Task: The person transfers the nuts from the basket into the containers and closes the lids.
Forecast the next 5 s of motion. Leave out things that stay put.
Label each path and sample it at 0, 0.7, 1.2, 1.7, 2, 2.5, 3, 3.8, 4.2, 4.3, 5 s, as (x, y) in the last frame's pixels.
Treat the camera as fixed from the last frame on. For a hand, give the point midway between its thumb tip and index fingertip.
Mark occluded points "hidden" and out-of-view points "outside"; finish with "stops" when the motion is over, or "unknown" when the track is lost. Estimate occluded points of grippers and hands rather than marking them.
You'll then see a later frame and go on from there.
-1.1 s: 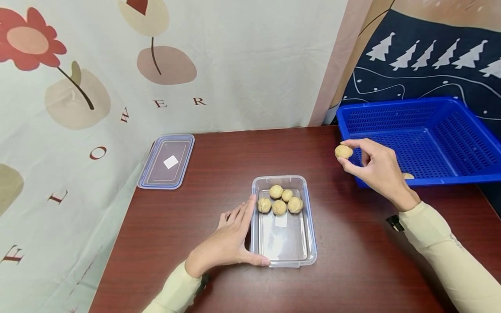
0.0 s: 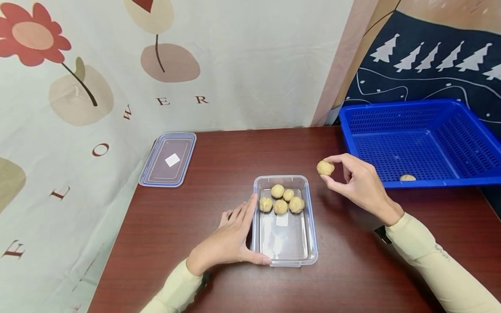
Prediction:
walnut: (325, 168) (313, 180) (305, 188) (301, 195) (298, 202) (295, 210) (294, 214) (292, 220) stops
right hand: (320, 171) (307, 183) (299, 191) (294, 197) (292, 205) (288, 213) (287, 216) (291, 211) (295, 203) (297, 200) (317, 180)

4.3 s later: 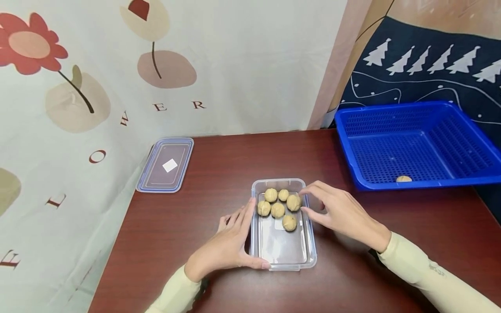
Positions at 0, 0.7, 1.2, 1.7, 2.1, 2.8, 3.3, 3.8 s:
right hand: (295, 203) (315, 183) (334, 168) (348, 164) (355, 165) (366, 166) (377, 165) (384, 165)

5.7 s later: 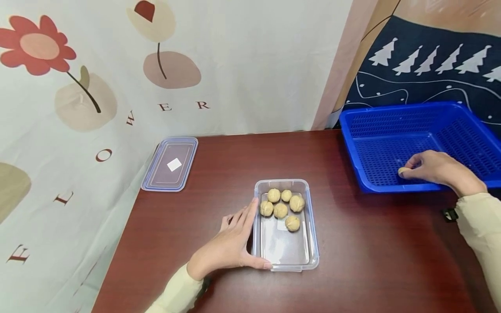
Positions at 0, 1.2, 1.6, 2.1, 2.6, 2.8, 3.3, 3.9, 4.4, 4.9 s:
walnut: (405, 173) (383, 157) (373, 159) (365, 160) (352, 162) (345, 167) (327, 180) (305, 194) (294, 204) (282, 216)
right hand: (400, 174) (376, 159) (368, 161) (359, 162) (347, 165) (339, 170) (321, 182) (299, 196) (288, 205) (275, 219)

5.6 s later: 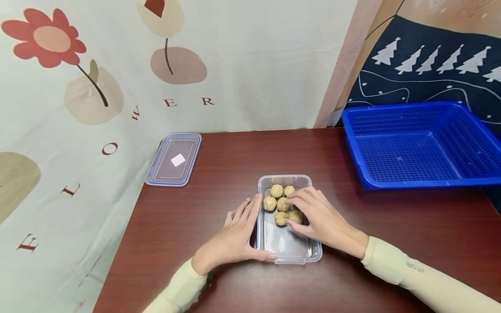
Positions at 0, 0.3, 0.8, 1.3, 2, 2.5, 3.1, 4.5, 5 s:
clear plastic lid with blue rim: (175, 159) (175, 159) (175, 159) (175, 159) (175, 159) (175, 159) (177, 158) (186, 170) (193, 178)
left hand: (261, 225) (260, 226) (260, 225) (231, 191) (180, 164) (160, 156) (157, 158) (158, 167) (161, 174)
right hand: (280, 214) (290, 222) (297, 227) stops

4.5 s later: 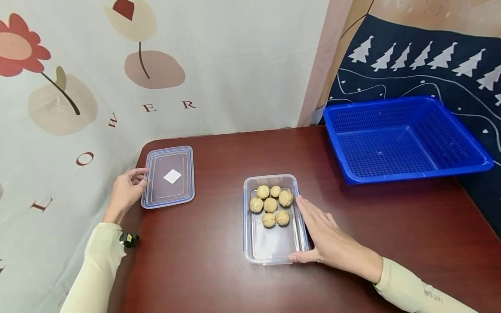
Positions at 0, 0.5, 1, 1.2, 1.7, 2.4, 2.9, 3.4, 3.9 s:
clear plastic lid with blue rim: (169, 177) (176, 185) (188, 190) (193, 190) (207, 190) (230, 193) (251, 194) (263, 198) (269, 196)
left hand: (139, 175) (143, 182) (156, 184) (159, 184) (172, 183) (195, 185) (215, 185) (227, 188) (231, 183)

